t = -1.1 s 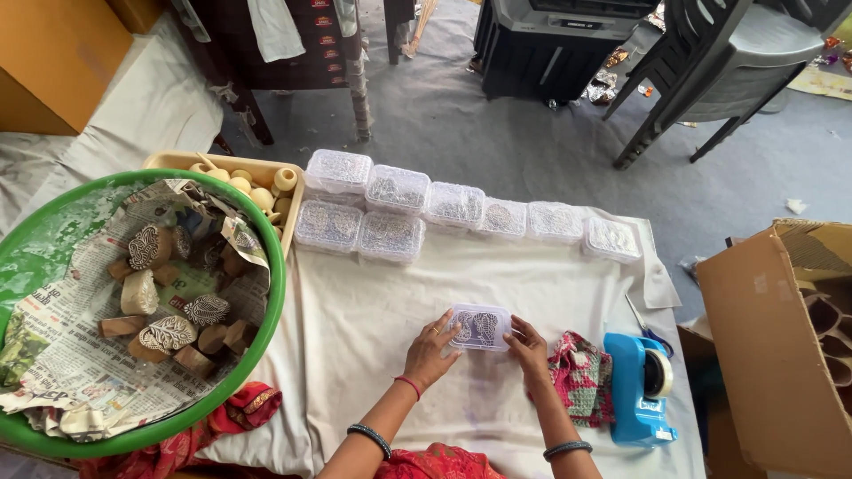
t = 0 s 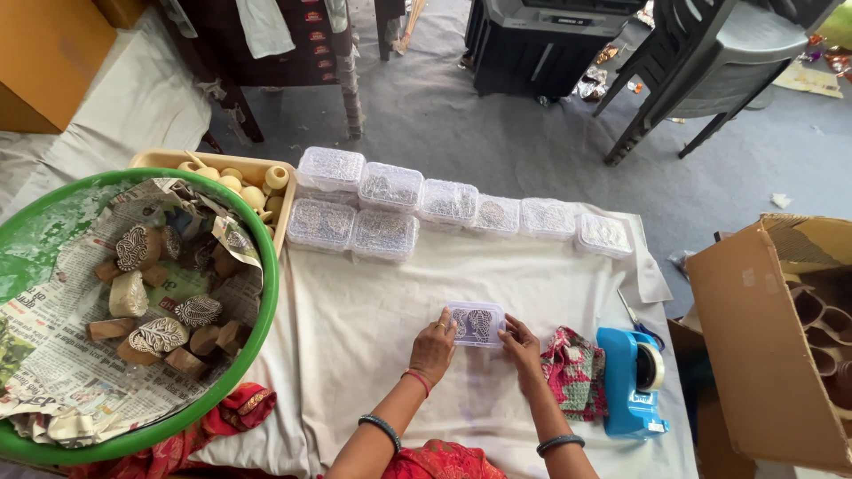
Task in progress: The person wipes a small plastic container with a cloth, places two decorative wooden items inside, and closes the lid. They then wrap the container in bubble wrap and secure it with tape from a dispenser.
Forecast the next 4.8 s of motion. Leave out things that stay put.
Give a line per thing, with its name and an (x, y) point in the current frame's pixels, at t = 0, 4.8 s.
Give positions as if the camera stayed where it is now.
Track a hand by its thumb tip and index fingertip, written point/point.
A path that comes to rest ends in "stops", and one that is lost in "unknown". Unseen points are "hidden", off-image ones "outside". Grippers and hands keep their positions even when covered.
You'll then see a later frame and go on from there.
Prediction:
left hand: (451, 345)/(453, 322) outside

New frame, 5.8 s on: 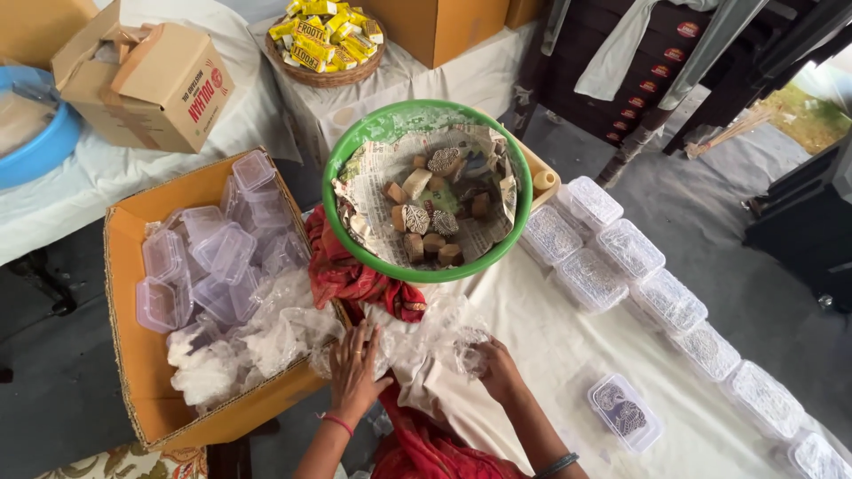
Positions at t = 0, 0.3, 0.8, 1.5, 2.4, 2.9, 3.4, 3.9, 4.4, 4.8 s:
clear plastic wrap sheet: (426, 339) (456, 333) (513, 349) (525, 366) (563, 391) (587, 411) (582, 415) (581, 408) (596, 433) (608, 425)
crumpled bunch of plastic wrap: (246, 349) (246, 349) (279, 317) (275, 317) (301, 304) stops
left hand: (389, 383)/(381, 321) (341, 337)/(353, 309) (273, 315)/(256, 314) (338, 319)/(341, 304) (275, 293)/(260, 300) (568, 391)/(570, 386) (577, 366)/(582, 369) (603, 375)/(602, 385) (580, 381)/(576, 383) (617, 399)/(629, 362)
right hand: (479, 344)/(470, 333) (505, 344)/(496, 338) (548, 362)/(541, 357) (579, 361)/(572, 354) (613, 405)/(607, 396) (621, 431)/(616, 416) outside/(629, 457) (586, 417)/(614, 402) (670, 457)/(663, 452) (647, 453)/(652, 436)

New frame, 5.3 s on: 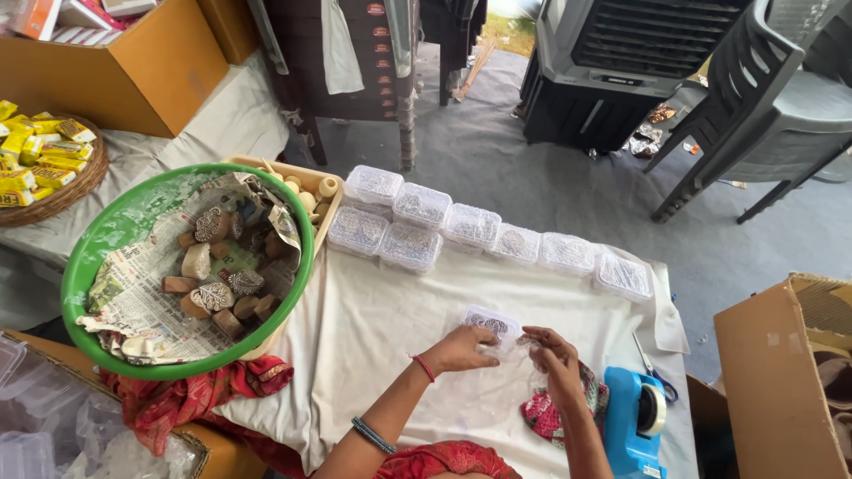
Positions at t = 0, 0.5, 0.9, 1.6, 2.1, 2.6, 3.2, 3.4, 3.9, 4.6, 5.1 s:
clear plastic wrap sheet: (498, 367) (495, 378) (494, 359) (486, 349) (484, 337) (509, 353) (502, 367) (507, 348) (493, 339) (501, 382) (511, 387)
left hand: (496, 369)/(498, 346) (506, 349)/(493, 352) (486, 320)/(492, 328) (465, 301)/(470, 309) (444, 284)/(450, 291) (448, 320)/(443, 287) (487, 318)/(491, 328) (478, 297)/(483, 311) (465, 293)/(463, 301) (485, 307)/(474, 281) (480, 335)/(470, 332)
right hand: (533, 350)/(526, 330) (536, 325)/(536, 327) (513, 343)/(515, 344) (511, 359)/(526, 371) (527, 360)/(526, 351) (555, 343)/(558, 332) (536, 339)/(538, 341) (552, 338)/(540, 328) (513, 362)/(503, 355) (534, 353)/(528, 358) (566, 337)/(558, 340)

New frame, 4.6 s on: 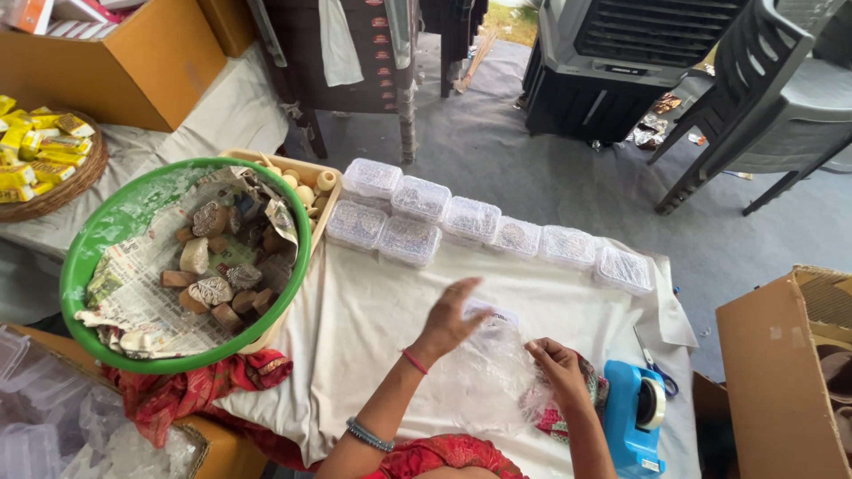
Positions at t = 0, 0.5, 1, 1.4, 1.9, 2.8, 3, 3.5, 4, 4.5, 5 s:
small clear lidded container with carved wooden blocks: (491, 322) (491, 322) (491, 322) (491, 322) (491, 322) (473, 303) (476, 299) stops
clear plastic wrap sheet: (498, 375) (508, 380) (485, 367) (477, 346) (476, 333) (476, 314) (477, 312) (477, 313) (472, 318) (469, 318) (481, 311)
left hand: (481, 301)/(470, 275) (476, 329)/(467, 326) (442, 295)/(439, 301) (437, 291)/(431, 285) (476, 350)/(482, 340) (479, 342)/(467, 288) (448, 337)/(437, 300) (456, 310)/(436, 314) (416, 320)/(415, 332) (429, 344)/(422, 352) (475, 328)/(472, 290)
right hand: (531, 346)/(525, 351) (562, 330)/(555, 332) (535, 328)/(529, 339) (518, 327)/(518, 332) (507, 306)/(508, 311) (477, 319)/(479, 302) (476, 319)/(485, 296) stops

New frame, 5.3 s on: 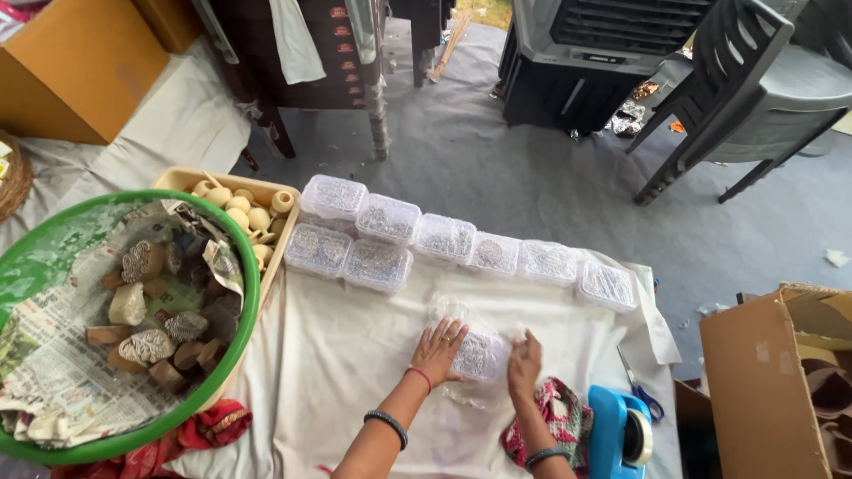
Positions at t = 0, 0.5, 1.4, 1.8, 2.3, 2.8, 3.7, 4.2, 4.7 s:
small clear lidded container with carved wooden blocks: (475, 355) (471, 353) (472, 356) (469, 359) (464, 361) (478, 374) (471, 368) stops
clear plastic wrap sheet: (475, 351) (483, 346) (473, 355) (471, 359) (465, 360) (471, 394) (466, 370) (465, 367) (467, 363)
left hand: (464, 380)/(466, 324) (461, 381)/(463, 327) (467, 382)/(463, 329) (460, 386)/(463, 329) (442, 388)/(461, 328) (449, 339)/(444, 354) (438, 369)/(428, 357) (444, 392)/(442, 380) (472, 411)/(479, 374)
right hand: (512, 337)/(522, 327) (530, 314)/(533, 317) (476, 351)/(488, 331) (468, 381)/(494, 332) (474, 403)/(481, 329) (516, 349)/(503, 376) (485, 407)/(490, 394) (493, 359)/(502, 369) (498, 343)/(507, 326)

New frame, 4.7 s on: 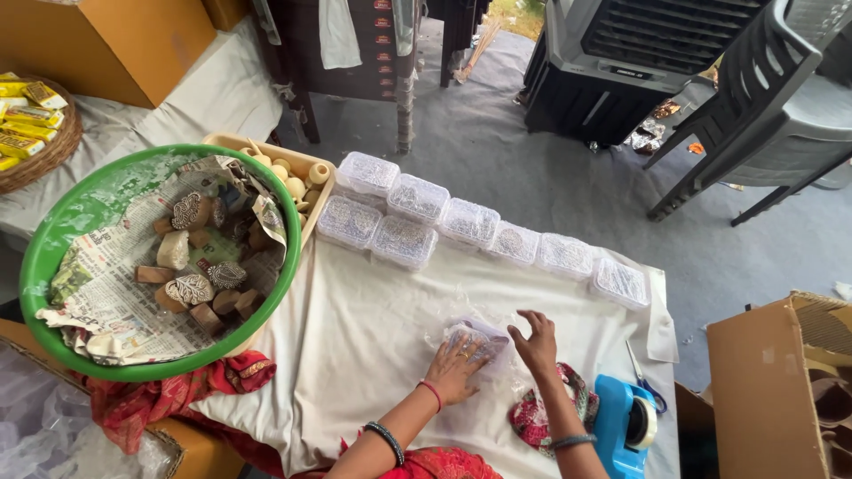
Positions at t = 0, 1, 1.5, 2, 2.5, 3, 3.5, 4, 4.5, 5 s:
left hand: (478, 389)/(487, 355) (466, 338)/(475, 327) (471, 332)/(477, 332) (466, 365)/(470, 339) (435, 333)/(440, 328) (456, 348)/(455, 332) (470, 363)/(471, 332) (469, 362)/(472, 339) (467, 364)/(472, 341) (465, 355)/(476, 339)
right hand: (509, 327)/(518, 311) (490, 352)/(490, 338) (490, 352)/(489, 340) (496, 354)/(494, 347) (472, 347)/(484, 325) (475, 347)/(481, 329) (476, 345)/(478, 330) (487, 351)/(505, 330) (477, 348)/(498, 329) (498, 358)/(508, 338)

